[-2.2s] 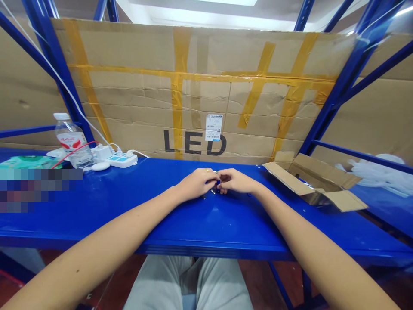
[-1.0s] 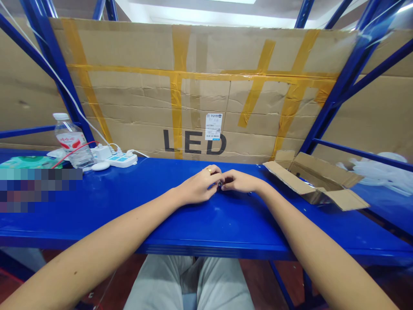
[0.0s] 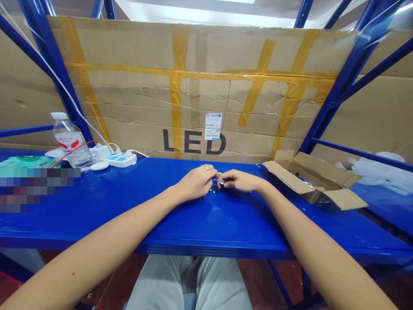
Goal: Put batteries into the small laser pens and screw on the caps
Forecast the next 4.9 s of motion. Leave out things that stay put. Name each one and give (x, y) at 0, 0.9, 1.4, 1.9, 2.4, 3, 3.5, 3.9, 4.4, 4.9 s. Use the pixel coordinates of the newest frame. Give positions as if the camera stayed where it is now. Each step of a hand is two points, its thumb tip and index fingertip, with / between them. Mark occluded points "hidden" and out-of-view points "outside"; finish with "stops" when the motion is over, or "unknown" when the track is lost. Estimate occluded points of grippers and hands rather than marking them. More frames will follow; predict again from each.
blue laser pen: (221, 182) (219, 180) (221, 180) (221, 180) (219, 180) (220, 180) (217, 179) (214, 177) stops
silver button battery: (214, 191) (214, 191) (214, 191) (213, 190) (214, 177) hidden hidden hidden hidden hidden
silver button battery: (205, 197) (205, 197) (205, 197) (205, 197) (205, 197) (205, 196) (213, 173) hidden hidden hidden
left hand: (211, 179)/(219, 180) (213, 180)/(215, 181) (215, 181)/(219, 183) (212, 191)/(213, 194) (215, 180)/(214, 181) (205, 194)/(207, 193) (212, 178)/(214, 178) (211, 177)/(211, 177) (210, 174)/(210, 177) (211, 172)/(209, 176)
right hand: (224, 187)/(221, 190) (224, 187)/(219, 189) (225, 185)/(221, 186) (226, 186)/(220, 187) (224, 187)/(220, 188) (223, 187)/(219, 188) (219, 186)/(215, 188) (216, 180)/(208, 179) (214, 175)/(214, 177) (218, 176)/(214, 176)

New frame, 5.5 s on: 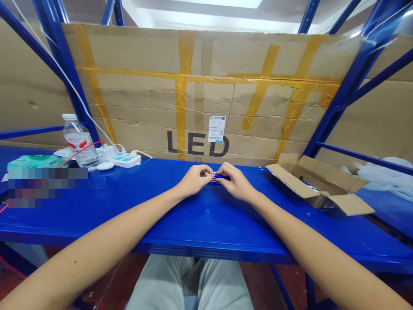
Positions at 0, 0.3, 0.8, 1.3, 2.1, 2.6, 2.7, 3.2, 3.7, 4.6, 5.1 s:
right hand: (217, 178)/(218, 178) (216, 178)/(215, 179) (216, 180)/(219, 181) (217, 178)/(221, 186) (217, 179)/(217, 177) (218, 177)/(214, 176) (218, 178)/(215, 176) (218, 176)/(215, 180) (218, 175)/(224, 185) (218, 178)/(219, 182) (221, 182)/(221, 176)

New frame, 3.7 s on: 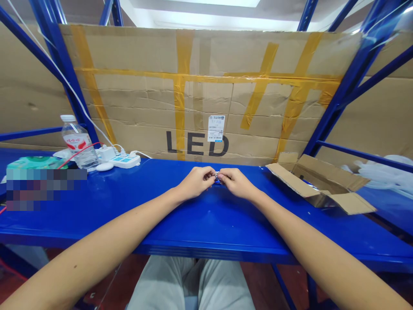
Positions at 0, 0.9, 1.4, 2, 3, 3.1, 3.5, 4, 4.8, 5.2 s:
blue laser pen: (217, 177) (217, 178) (220, 180) (217, 178) (217, 179) (218, 179) (218, 172) (217, 175) (205, 183) (213, 177)
pen cap with keychain: hidden hidden hidden hidden hidden hidden hidden hidden (239, 186) (221, 180)
left hand: (215, 180)/(216, 180) (216, 179)/(215, 181) (217, 181)/(218, 184) (216, 180)/(216, 181) (215, 180)/(217, 182) (216, 178)/(217, 181) (221, 181)/(223, 170) (224, 187)/(218, 169) (214, 178)/(216, 172) (222, 179)/(218, 184)
right hand: (218, 175)/(224, 185) (218, 178)/(219, 182) (222, 182)/(221, 176) (216, 180)/(222, 179) (216, 177)/(222, 181) (217, 176)/(222, 179) (218, 166)/(221, 173) (220, 164)/(223, 172) (241, 192)/(245, 192) (222, 187)/(220, 188)

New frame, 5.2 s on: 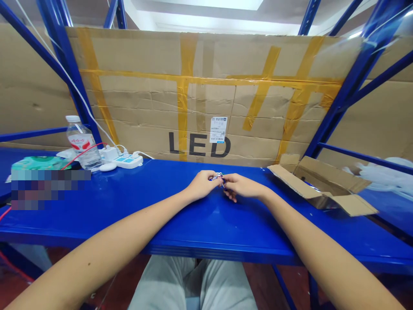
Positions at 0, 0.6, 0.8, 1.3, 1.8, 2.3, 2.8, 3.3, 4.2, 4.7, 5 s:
pen cap with keychain: (223, 181) (217, 177) (217, 178) (223, 172) hidden hidden hidden (221, 174) (220, 175) (220, 174) (223, 173)
left hand: (224, 180)/(220, 185) (218, 175)/(214, 180) (218, 175)/(213, 180) (216, 173)/(215, 178) (221, 172)/(214, 179) (217, 172)/(212, 179) (218, 173)/(212, 180) (215, 177)/(217, 176) (216, 176)/(217, 176) (215, 174)/(213, 175) (209, 172)/(209, 171)
right hand: (224, 187)/(222, 188) (217, 182)/(209, 176) (217, 181)/(209, 176) (223, 174)/(216, 171) (217, 177)/(209, 176) (217, 181)/(209, 175) (217, 181)/(210, 177) (222, 175)/(217, 172) (220, 177)/(214, 173) (220, 178)/(214, 174) (223, 178)/(219, 174)

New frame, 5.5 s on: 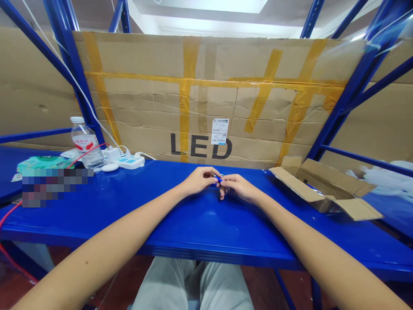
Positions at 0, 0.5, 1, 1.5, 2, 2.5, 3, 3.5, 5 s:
left hand: (219, 180)/(221, 178) (198, 153)/(211, 162) (194, 152)/(209, 161) (194, 152)/(209, 161) (194, 153)/(209, 162) stops
right hand: (219, 183)/(220, 187) (222, 178)/(226, 181) (224, 179)/(225, 182) (225, 178)/(227, 181) (226, 174)/(229, 183) (224, 175)/(226, 184) (224, 176)/(227, 185) (224, 176)/(227, 186) (227, 177)/(232, 184)

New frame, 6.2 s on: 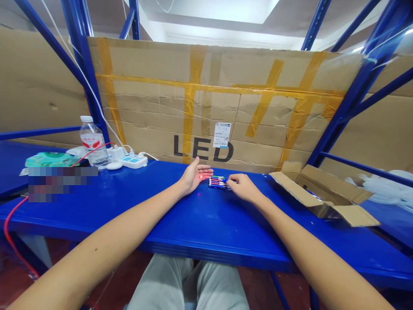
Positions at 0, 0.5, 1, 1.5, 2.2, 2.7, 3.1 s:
blue laser pen: (225, 183) (225, 179) (225, 180) (220, 177) (219, 173) (217, 173) (218, 176)
left hand: (198, 156)/(212, 167) (199, 157)/(212, 168) (211, 165)/(214, 172) (214, 179)/(215, 178) (212, 172)/(213, 172) (211, 173)/(212, 170) (211, 173)/(213, 174)
right hand: (228, 182)/(232, 188) (229, 178)/(234, 185) (228, 179)/(232, 186) (229, 182)/(226, 174) (229, 175)/(229, 177) (228, 175)/(224, 175) (228, 177)/(225, 179)

